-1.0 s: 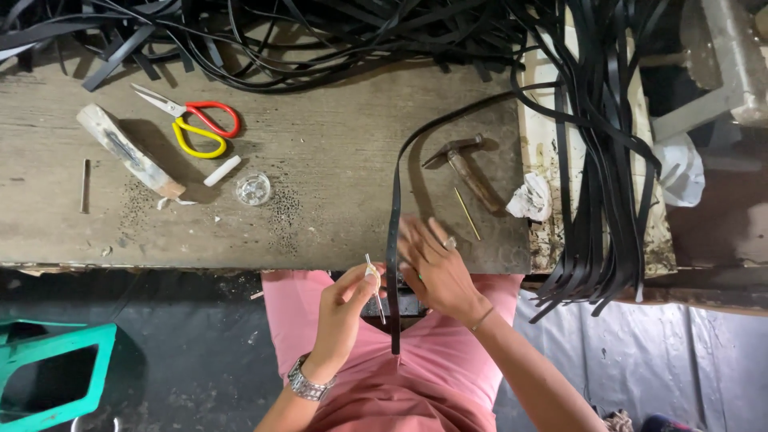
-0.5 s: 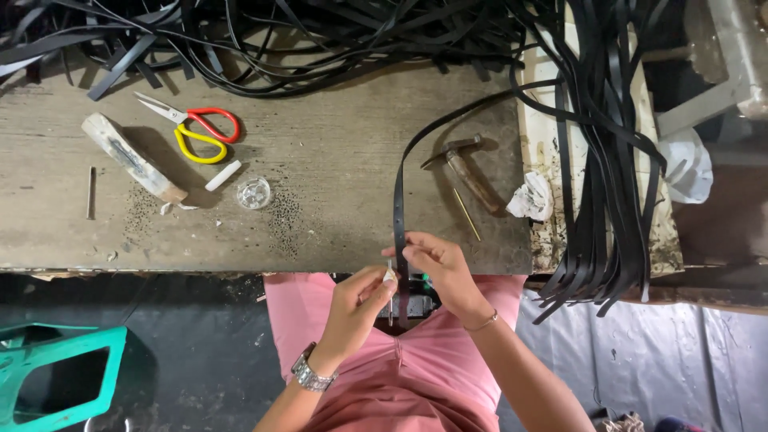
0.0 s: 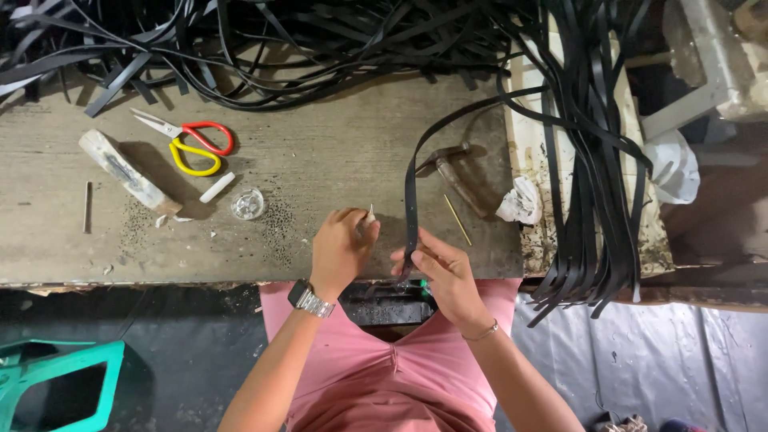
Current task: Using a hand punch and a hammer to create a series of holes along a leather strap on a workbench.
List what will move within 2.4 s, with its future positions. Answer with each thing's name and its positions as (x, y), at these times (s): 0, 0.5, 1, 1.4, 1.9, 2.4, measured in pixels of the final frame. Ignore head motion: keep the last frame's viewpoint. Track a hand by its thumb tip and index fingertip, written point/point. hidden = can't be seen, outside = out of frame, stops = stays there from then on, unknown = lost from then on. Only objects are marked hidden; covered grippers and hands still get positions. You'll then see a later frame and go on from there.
long black leather strap: (412, 168) (425, 174) (436, 162) (403, 155) hidden hidden
left hand: (377, 222)/(369, 222) (402, 198)/(440, 200) (417, 129)/(441, 136) (321, 48)/(340, 42) outside (497, 198)/(519, 193)
right hand: (415, 255)/(408, 225) (433, 266)/(432, 240) (498, 274)/(483, 269) (630, 261)/(614, 262) outside (554, 156)/(564, 128)

